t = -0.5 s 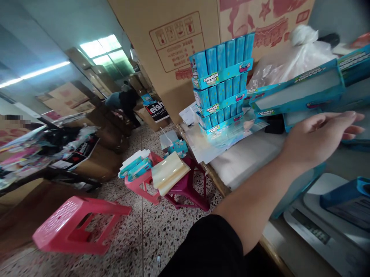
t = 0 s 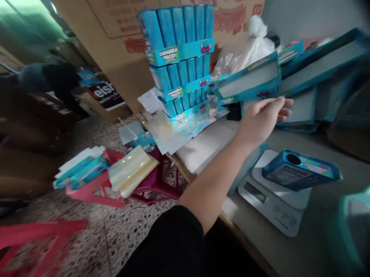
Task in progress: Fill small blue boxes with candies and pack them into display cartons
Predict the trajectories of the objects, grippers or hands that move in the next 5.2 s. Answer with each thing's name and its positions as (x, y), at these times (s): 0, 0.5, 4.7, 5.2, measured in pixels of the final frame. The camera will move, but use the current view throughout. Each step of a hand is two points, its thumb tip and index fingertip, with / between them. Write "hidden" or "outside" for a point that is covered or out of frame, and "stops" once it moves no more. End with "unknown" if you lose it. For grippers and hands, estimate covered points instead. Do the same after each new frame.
small blue candy box: (299, 171) (299, 171) (254, 134) (257, 135)
shallow brown cardboard box: (353, 119) (353, 119) (353, 119) outside
left hand: (291, 93)/(304, 104) (317, 92)/(320, 106) (299, 127)/(287, 122) unknown

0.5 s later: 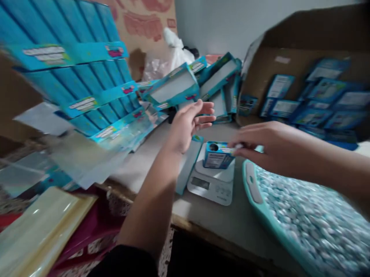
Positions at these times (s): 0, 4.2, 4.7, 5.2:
small blue candy box: (218, 155) (190, 134) stops
shallow brown cardboard box: (309, 77) (309, 77) (304, 89) (300, 99)
left hand: (204, 98)/(212, 107) (209, 124)/(205, 120) unknown
right hand: (232, 149)/(230, 152) outside unknown

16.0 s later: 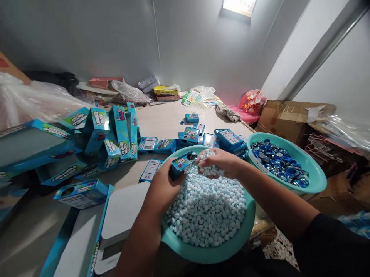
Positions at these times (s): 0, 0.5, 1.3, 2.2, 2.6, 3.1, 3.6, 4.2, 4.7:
handful of blue and white candies: (209, 163) (199, 144) (201, 146) (199, 157) (199, 159) (200, 163) hidden hidden hidden
left hand: (187, 172)/(183, 159) (187, 174)/(185, 160) (189, 178)/(189, 165) (190, 178)/(190, 168) (191, 178)/(189, 166) (192, 176)/(187, 168) (194, 177)/(187, 166) (192, 176)/(187, 166) (190, 173)/(182, 164)
right hand: (200, 165)/(197, 164) (193, 132)/(191, 133) (199, 137)/(200, 137) (194, 140)/(199, 145) (198, 139)/(197, 152) (195, 147)/(187, 164) (196, 165)/(187, 162) (200, 160)/(194, 159) (202, 166)/(198, 163)

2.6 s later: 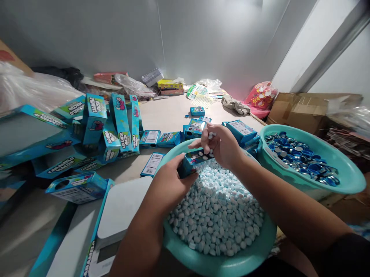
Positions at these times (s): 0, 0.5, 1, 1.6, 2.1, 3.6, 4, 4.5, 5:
handful of blue and white candies: hidden hidden hidden hidden hidden (213, 135) (212, 139) (211, 148) (212, 148)
left hand: (198, 171)/(195, 157) (198, 168)/(193, 160) (201, 169)/(193, 157) (199, 168)/(193, 158) (196, 165)/(187, 155) (198, 169)/(194, 157) (199, 171)/(197, 160) stops
right hand: (206, 122)/(205, 138) (203, 130)/(192, 151) (203, 154)/(193, 151) (207, 150)/(201, 149) (210, 158)/(205, 155) (204, 124)/(208, 126) (199, 131)/(205, 133) (202, 131)/(209, 132) (203, 121)/(210, 136)

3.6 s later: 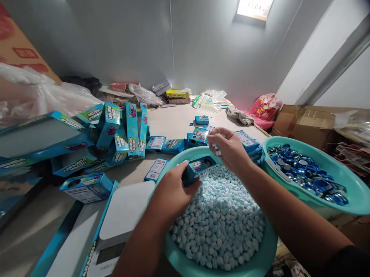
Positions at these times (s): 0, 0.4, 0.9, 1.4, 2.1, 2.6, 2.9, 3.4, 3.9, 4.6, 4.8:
small blue candy box: (198, 169) (199, 171) (199, 171) (201, 173) (201, 171) (200, 168) (201, 168) (196, 164) (192, 162) (170, 157) (88, 207)
handful of blue and white candies: (216, 147) (214, 150) (213, 159) (214, 159) (214, 156) (216, 152) hidden hidden hidden hidden hidden
left hand: (200, 179)/(196, 166) (200, 180)/(200, 170) (200, 181)/(200, 169) (201, 183)/(200, 167) (200, 182)/(200, 170) (202, 176)/(198, 164) (203, 176)/(196, 166) (200, 173)/(195, 164) (197, 172)/(192, 163) (180, 170)/(170, 164) (113, 206)/(77, 204)
right hand: (207, 136)/(211, 138) (203, 142)/(208, 144) (205, 142)/(212, 143) (206, 134)/(213, 148) (213, 131)/(219, 150) (228, 124)/(227, 146) (222, 129)/(222, 142) (212, 138)/(208, 151) (214, 134)/(207, 146) (199, 181)/(192, 174) (190, 202)/(183, 186)

